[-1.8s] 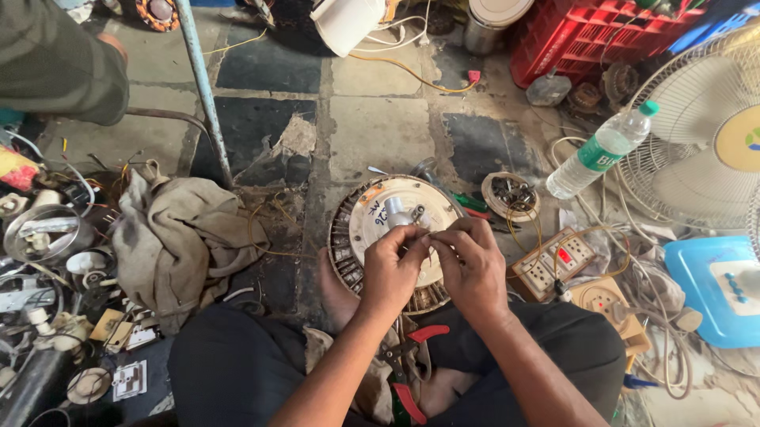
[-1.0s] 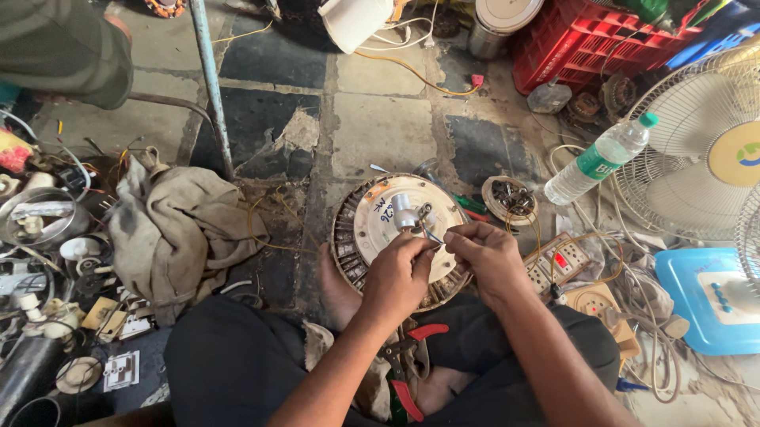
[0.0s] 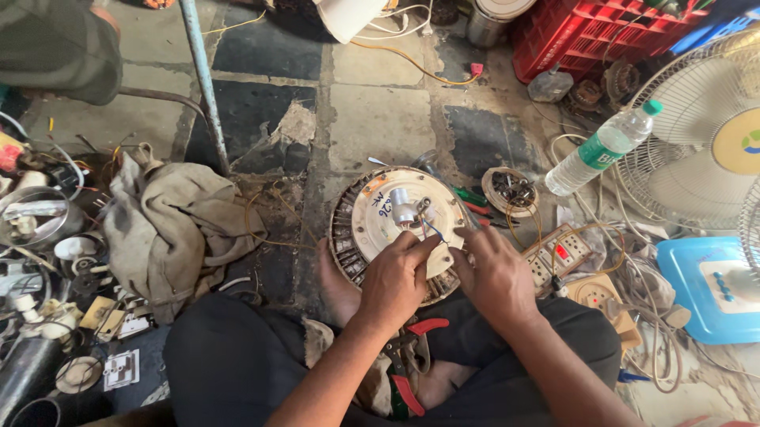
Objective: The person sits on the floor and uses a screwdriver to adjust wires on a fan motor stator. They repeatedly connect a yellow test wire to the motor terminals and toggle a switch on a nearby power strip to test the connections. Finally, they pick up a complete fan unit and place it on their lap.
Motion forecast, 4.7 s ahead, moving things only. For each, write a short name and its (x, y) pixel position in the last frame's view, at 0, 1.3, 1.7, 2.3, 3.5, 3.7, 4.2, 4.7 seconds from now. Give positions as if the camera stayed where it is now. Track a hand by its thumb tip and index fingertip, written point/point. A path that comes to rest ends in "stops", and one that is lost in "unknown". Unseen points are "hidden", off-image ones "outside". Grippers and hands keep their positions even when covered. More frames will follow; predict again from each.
yellow test wire pair: (255, 218) (255, 218) (255, 218) (255, 218) (255, 218) (255, 218) (268, 231) (305, 173)
left hand: (422, 261)/(438, 239) (423, 260)/(437, 239) (423, 257)/(435, 237) (395, 230)/(405, 226) (362, 340)/(351, 313) (374, 374)/(376, 348) (295, 217)/(269, 216) (292, 167)/(308, 173)
right hand: (457, 252)/(464, 238) (446, 240)/(444, 248) (448, 239)/(446, 243) (430, 253)/(427, 261) (431, 303)/(432, 313) (402, 367)/(411, 325) (396, 364)/(396, 328) (407, 363)/(405, 329)

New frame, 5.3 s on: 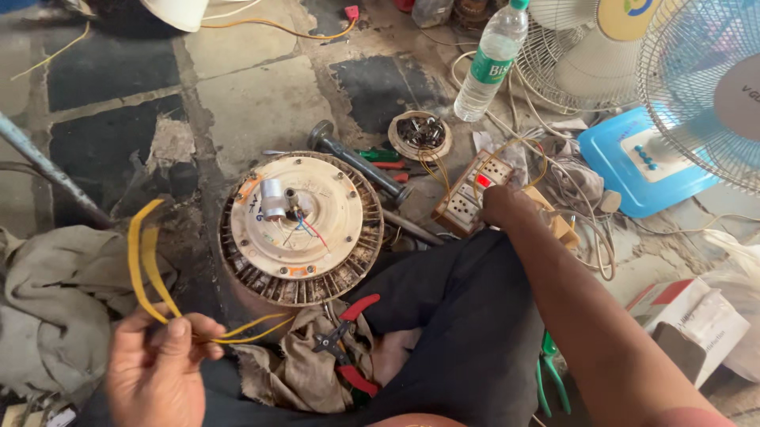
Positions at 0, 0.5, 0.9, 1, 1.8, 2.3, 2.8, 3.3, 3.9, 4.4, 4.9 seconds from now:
yellow test wire pair: (172, 314) (193, 332) (184, 334) (185, 335) (156, 358) (280, 372) (272, 333) (284, 323) (277, 323) (278, 325) (284, 328)
left hand: (176, 327)/(167, 308) (200, 328)/(192, 324) (194, 328)/(186, 326) (195, 330)/(188, 327) (194, 334)/(189, 335) (320, 358)/(310, 356) (197, 338)/(186, 306) (187, 305)/(181, 287) (190, 303)/(185, 288) stops
right hand: (480, 212)/(486, 206) (473, 183)/(476, 182) (471, 194)/(482, 190) (472, 195)/(482, 191) (464, 204)/(478, 197) (398, 290)/(398, 292) (405, 258)/(388, 261) (377, 227)/(372, 218) (362, 224)/(358, 214) (371, 235)/(365, 225) (377, 243)/(372, 235)

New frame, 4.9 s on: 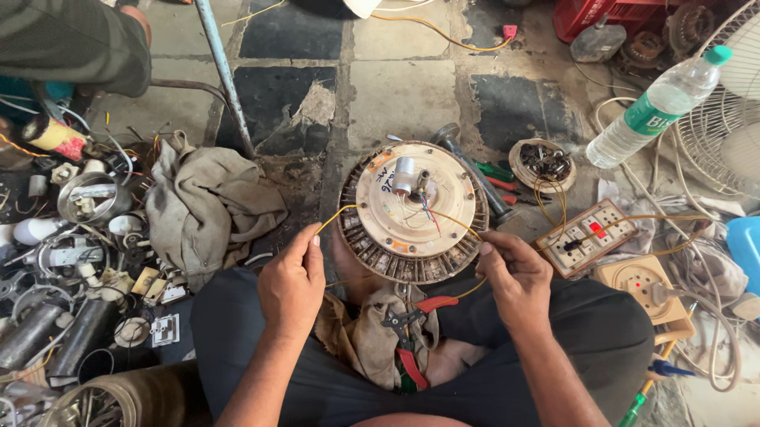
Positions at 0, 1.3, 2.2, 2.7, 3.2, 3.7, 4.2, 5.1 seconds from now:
yellow test wire pair: (400, 285) (403, 288) (435, 285) (433, 295) (409, 309) (387, 300) (265, 260) (253, 241)
left hand: (316, 239)/(316, 225) (315, 238)/(315, 224) (387, 280)/(396, 257) (355, 297)/(360, 280) (348, 304)/(354, 301) (387, 306)/(394, 310) (260, 256)/(266, 263) (268, 230)/(217, 220)
right hand: (485, 248)/(481, 239) (506, 257)/(504, 250) (511, 254)/(509, 246) (526, 253)/(526, 245) (507, 292)/(507, 291) (399, 328)/(407, 322) (602, 248)/(623, 246) (622, 225)/(666, 243)

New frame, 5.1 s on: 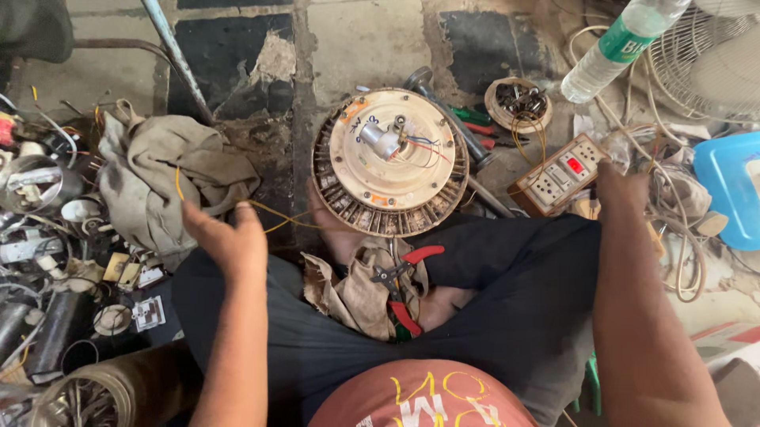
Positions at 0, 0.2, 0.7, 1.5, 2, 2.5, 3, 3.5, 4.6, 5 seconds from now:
round cream ceiling fan motor: (389, 161) (389, 161) (399, 161) (409, 162) (392, 161) (393, 159) (390, 160) (386, 160) (381, 163) (380, 163)
yellow test wire pair: (226, 210) (260, 169) stops
thin yellow screwdriver: (645, 271) (645, 271) (658, 268) (675, 264) (483, 169) (429, 156) (437, 148) (414, 138) (426, 151) (413, 181)
left hand: (240, 198)/(182, 191) (314, 193)/(292, 163) (387, 197)/(366, 149) (390, 220)/(361, 177) (369, 144)/(367, 121) (392, 178)/(394, 158) (385, 177)/(406, 155) (388, 172)/(391, 154) (385, 160)/(375, 147) (382, 158)/(372, 147)
right hand: (598, 157)/(640, 171) (583, 164)/(624, 136) (667, 250)/(659, 242) (636, 251)/(626, 257) (455, 187)/(462, 192) (409, 171)/(402, 177) (417, 171)/(414, 172) (416, 160)/(420, 170) (432, 171)/(425, 164) (421, 199)/(424, 180)

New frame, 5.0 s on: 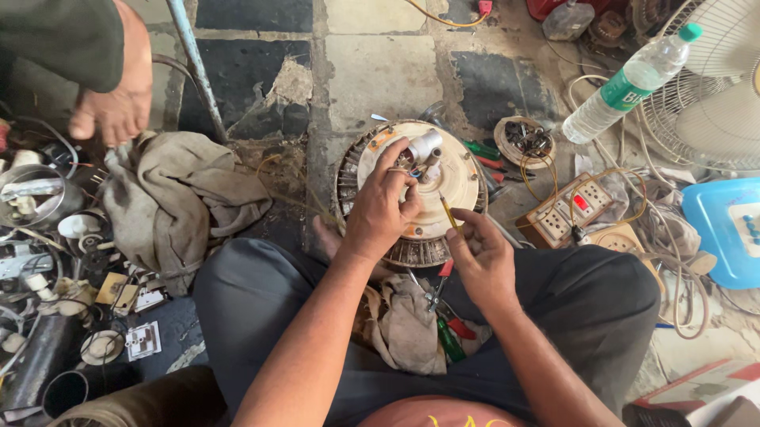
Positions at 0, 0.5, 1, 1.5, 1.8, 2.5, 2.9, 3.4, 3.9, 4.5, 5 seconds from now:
thin yellow screwdriver: (449, 213) (443, 211) (440, 205) (443, 203) (441, 199) (439, 200) (441, 202) (449, 214) (442, 202) stops
right hand: (449, 231)/(452, 212) (445, 231)/(448, 214) (442, 224)/(447, 209) (447, 216)/(447, 203) (453, 214)/(451, 207) (444, 218)/(446, 209) (444, 218)/(446, 209) (461, 213)/(450, 210) (450, 218)/(447, 211) stops

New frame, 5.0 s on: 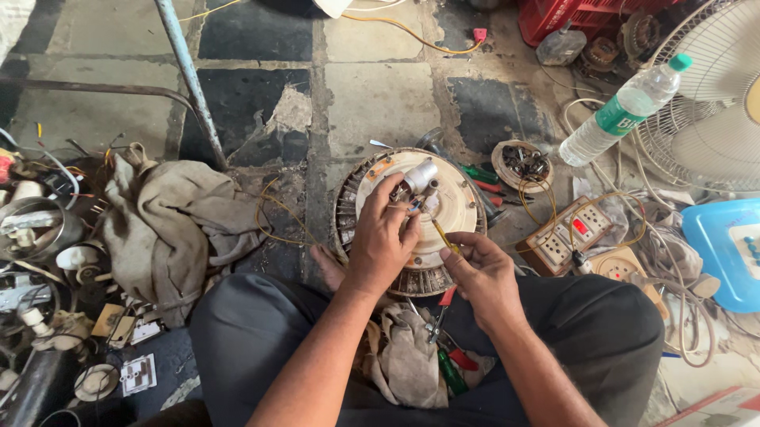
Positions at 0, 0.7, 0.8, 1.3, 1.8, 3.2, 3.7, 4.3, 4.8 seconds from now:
thin yellow screwdriver: (443, 235) (448, 245) (445, 240) (442, 234) (442, 229) (457, 211) (456, 211) (444, 247) (438, 238)
right hand: (444, 251)/(446, 240) (460, 245)/(449, 243) (457, 245)/(446, 244) (446, 250)/(447, 240) (432, 238)/(440, 219) (430, 215)/(437, 210) (431, 215)/(437, 213) (438, 267)/(445, 250) (438, 256)/(439, 243)

